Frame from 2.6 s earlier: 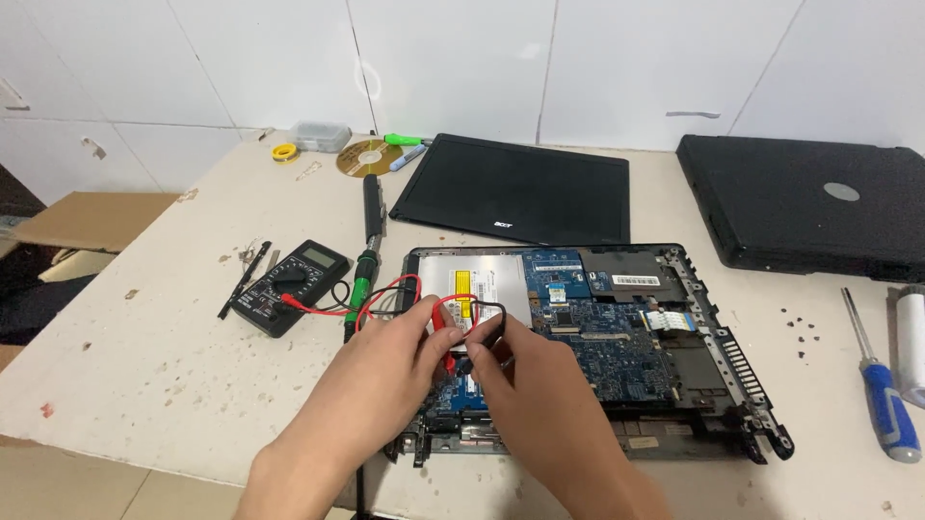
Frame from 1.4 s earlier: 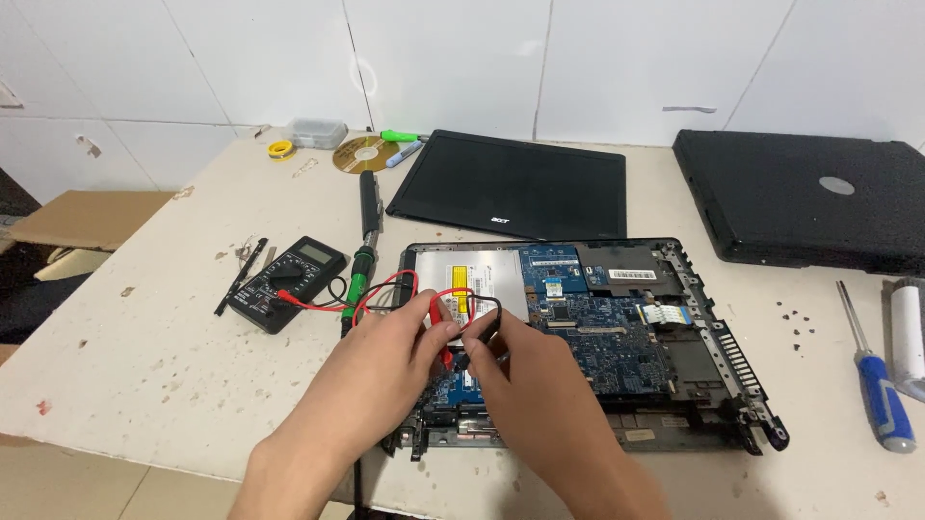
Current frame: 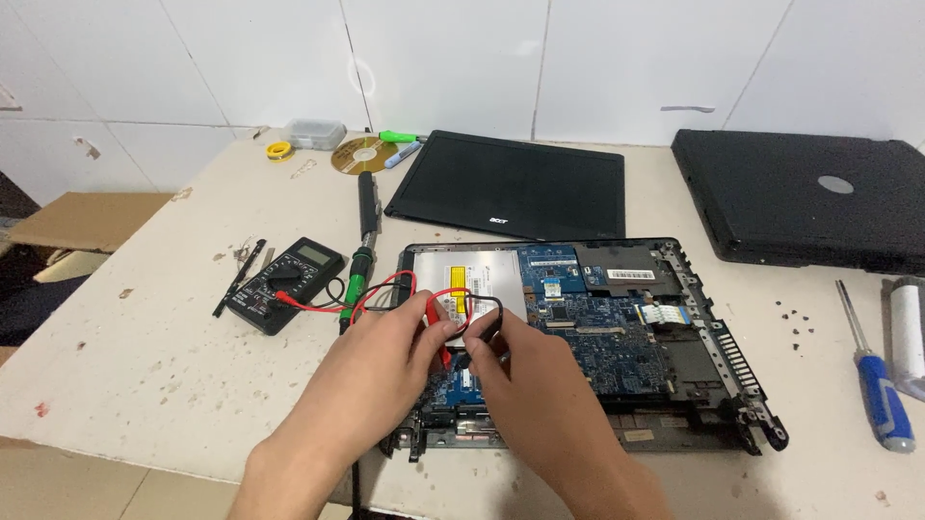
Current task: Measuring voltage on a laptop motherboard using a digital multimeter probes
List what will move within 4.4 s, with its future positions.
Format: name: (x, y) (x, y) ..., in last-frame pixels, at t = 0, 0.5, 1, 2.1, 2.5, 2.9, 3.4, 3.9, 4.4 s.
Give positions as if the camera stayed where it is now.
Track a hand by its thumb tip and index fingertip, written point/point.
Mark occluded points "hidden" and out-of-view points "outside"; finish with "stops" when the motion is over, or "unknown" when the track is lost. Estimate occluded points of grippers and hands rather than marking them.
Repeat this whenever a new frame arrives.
right hand: (469, 335)/(468, 344) (467, 340)/(462, 342) (468, 336)/(465, 346) (461, 343)/(468, 373) (462, 344)/(463, 368) stops

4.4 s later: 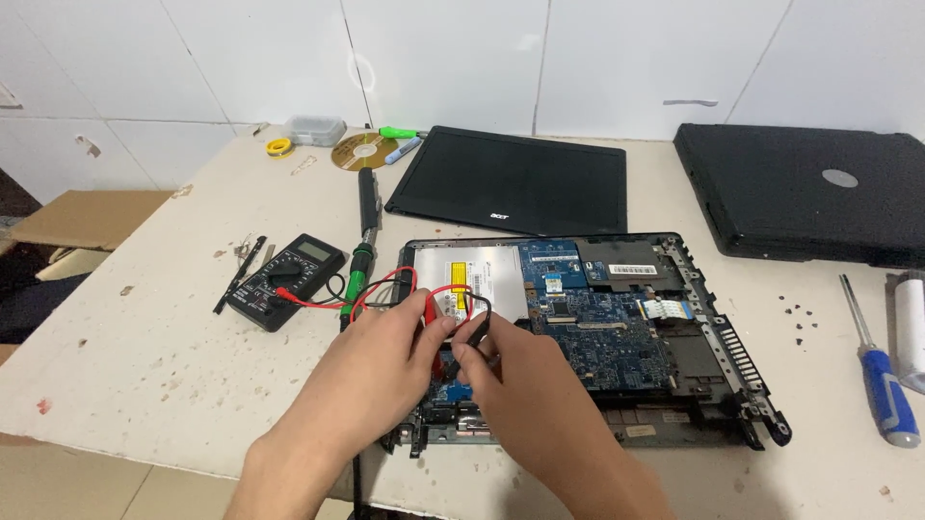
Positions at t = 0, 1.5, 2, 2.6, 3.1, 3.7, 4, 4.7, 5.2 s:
right hand: (458, 343)/(461, 367) (462, 345)/(470, 376) (460, 345)/(484, 383) (460, 350)/(471, 383) stops

